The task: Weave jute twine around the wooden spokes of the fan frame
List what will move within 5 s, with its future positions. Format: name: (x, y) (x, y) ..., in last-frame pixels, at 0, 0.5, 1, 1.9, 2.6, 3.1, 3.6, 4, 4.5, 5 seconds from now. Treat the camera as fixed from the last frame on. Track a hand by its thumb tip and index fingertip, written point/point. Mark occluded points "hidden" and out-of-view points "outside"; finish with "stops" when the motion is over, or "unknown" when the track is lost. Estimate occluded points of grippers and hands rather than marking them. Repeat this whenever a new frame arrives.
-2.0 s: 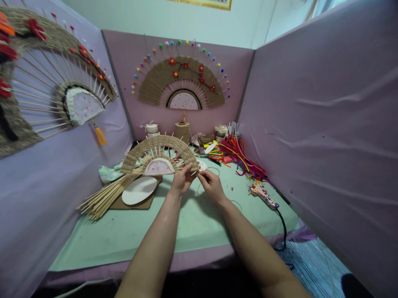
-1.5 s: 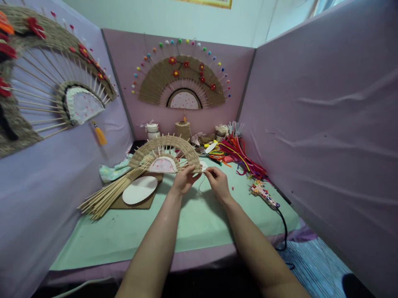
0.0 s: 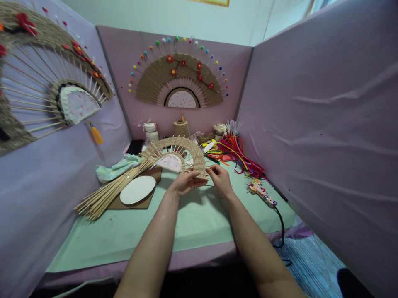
half-woven jute fan frame with wooden spokes: (172, 153) (172, 153) (176, 154) (181, 152) (188, 154) (189, 154) (193, 155) (195, 157) (199, 159) (201, 161)
strand of jute twine: (206, 171) (210, 167) (210, 169) (215, 167) (214, 169) (217, 165) (218, 166) (220, 169) (223, 171) (215, 213)
left hand: (200, 173)/(203, 169) (200, 173)/(202, 168) (201, 174)/(203, 170) (203, 181)/(208, 175) (205, 182)/(212, 173) (203, 183)/(210, 169) (199, 186)/(208, 173) (196, 188)/(206, 178) (199, 189)/(211, 179) (197, 191)/(210, 180)
right hand: (207, 169)/(208, 172) (211, 166)/(211, 167) (212, 167)/(212, 169) (216, 165)/(216, 167) (213, 168)/(211, 170) (218, 164)/(217, 166) (220, 164)/(220, 166) (220, 167)/(219, 169) (220, 165)/(220, 169) (224, 164)/(218, 169)

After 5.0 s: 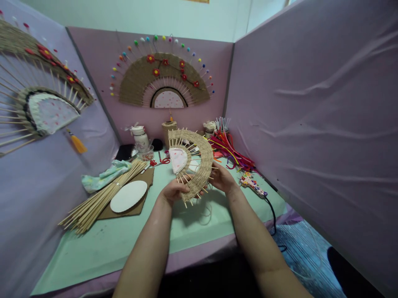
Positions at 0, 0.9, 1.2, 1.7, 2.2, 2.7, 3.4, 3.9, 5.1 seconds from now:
half-woven jute fan frame with wooden spokes: (190, 161) (196, 165) (194, 163) (191, 162) (180, 168) (178, 173) (177, 179) (180, 181) (187, 187)
strand of jute twine: (207, 211) (205, 208) (210, 187) (213, 174) (205, 173) (203, 176) (206, 175) (209, 169) (212, 167)
left hand: (188, 191)/(201, 179) (188, 169)/(199, 168) (189, 172)/(199, 167) (185, 176)/(198, 172) (173, 186)/(187, 180) (168, 195)/(182, 180) (164, 197)/(182, 182) (169, 200)/(184, 183) (173, 207)/(186, 197)
right hand: (212, 161)/(208, 168) (206, 167)/(206, 172) (211, 164)/(208, 167) (215, 165)/(217, 161) (205, 170)/(206, 167) (203, 174)/(205, 176) (204, 172)/(204, 178) (210, 167)/(208, 169) (211, 168)/(211, 169)

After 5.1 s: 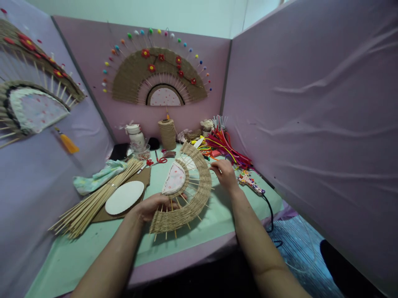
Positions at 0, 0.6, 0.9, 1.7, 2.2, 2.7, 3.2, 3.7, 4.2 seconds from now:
half-woven jute fan frame with wooden spokes: (185, 187) (178, 205) (176, 201) (172, 194) (173, 223) (173, 229) (173, 232) (176, 234) (174, 240)
strand of jute twine: (211, 166) (210, 177) (206, 171) (205, 176) (193, 178) (186, 172) (190, 173) stops
left hand: (171, 208)/(185, 197) (155, 230)/(175, 220) (155, 225)/(173, 214) (156, 178)/(166, 175) (171, 182)/(176, 178) (174, 188)/(180, 183) (178, 192)/(184, 189) (180, 196)/(188, 193) (183, 199)/(190, 199)
right hand: (210, 167)/(210, 168) (207, 175)/(208, 177) (203, 170)/(204, 168) (197, 167)/(203, 174) (193, 182)/(191, 182) (185, 173)/(186, 175) (190, 171)/(190, 173) (189, 176)/(189, 178) (188, 177)/(191, 177)

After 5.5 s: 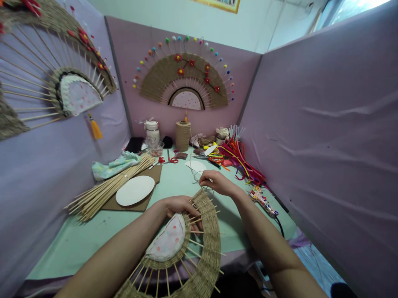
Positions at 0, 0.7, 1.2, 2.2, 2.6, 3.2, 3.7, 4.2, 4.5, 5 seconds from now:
half-woven jute fan frame with wooden spokes: (183, 248) (196, 244) (197, 245) (196, 242) (194, 242) (193, 246) (193, 248) (190, 244) (191, 243) (192, 240)
left hand: (199, 217)/(206, 220) (205, 193)/(207, 192) (208, 195)/(207, 187) (203, 188)/(198, 178) (201, 184)/(197, 178) (199, 185)/(199, 184) (199, 183)/(198, 187) (196, 181)/(195, 182) (194, 179)/(192, 183) (192, 177)/(192, 180)
right hand: (200, 184)/(202, 186) (207, 179)/(206, 180) (206, 179)/(207, 178) (205, 176)/(203, 181) (204, 182)/(204, 184) (199, 185)/(202, 190) (200, 186)/(201, 191) (205, 185)/(203, 185) (204, 186)/(205, 188) (206, 189)/(203, 190)

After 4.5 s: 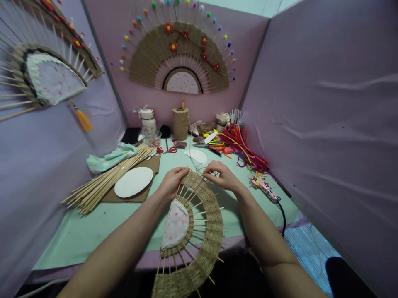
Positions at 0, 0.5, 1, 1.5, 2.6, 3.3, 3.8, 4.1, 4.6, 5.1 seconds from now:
half-woven jute fan frame with wooden spokes: (192, 231) (193, 228) (194, 236) (191, 237) (190, 236) (189, 220) (190, 215) (191, 210) (188, 205) (186, 200)
left hand: (192, 168)/(191, 172) (190, 167)/(191, 169) (197, 178)/(201, 177) (197, 177)/(198, 179) (190, 179)/(200, 178) (177, 163)/(187, 159) (174, 161)/(183, 157) (170, 159)/(179, 154) (163, 155)/(172, 148) (160, 154)/(169, 148)
right hand: (204, 175)/(204, 177) (205, 178)/(203, 179) (204, 185)/(202, 187) (206, 184)/(203, 184) (207, 189)/(207, 189) (207, 180)/(201, 178) (209, 173)/(205, 173) stops

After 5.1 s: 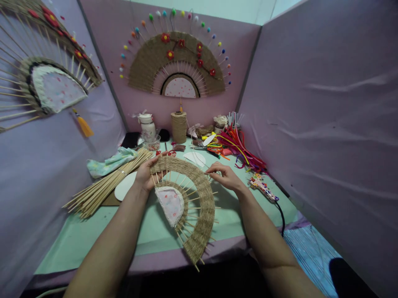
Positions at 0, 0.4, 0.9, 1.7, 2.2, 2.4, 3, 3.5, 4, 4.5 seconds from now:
half-woven jute fan frame with wooden spokes: (185, 203) (186, 196) (185, 191) (190, 181) (186, 164) (181, 161) (176, 158) (168, 154) (164, 154) (163, 154)
strand of jute twine: (205, 172) (208, 166) (206, 164) (212, 161) (217, 160) (214, 160) (211, 161) (207, 165) (203, 166) (201, 169)
left hand: (159, 158)/(167, 152) (154, 157)/(160, 149) (152, 156)/(157, 148) (162, 157)/(169, 154) (185, 169)/(187, 165) (183, 167)/(183, 161) (176, 164)/(180, 159) (171, 161)/(173, 154) (168, 160)/(171, 154) (164, 160)/(166, 152)
right hand: (209, 174)/(205, 174) (210, 169)/(208, 169) (209, 169)/(208, 171) (213, 160)/(214, 166) (219, 155)/(214, 159) (217, 158)/(214, 160) (213, 162)/(210, 162) (209, 165)/(206, 167) (206, 169)/(202, 168) (203, 171)/(198, 170)

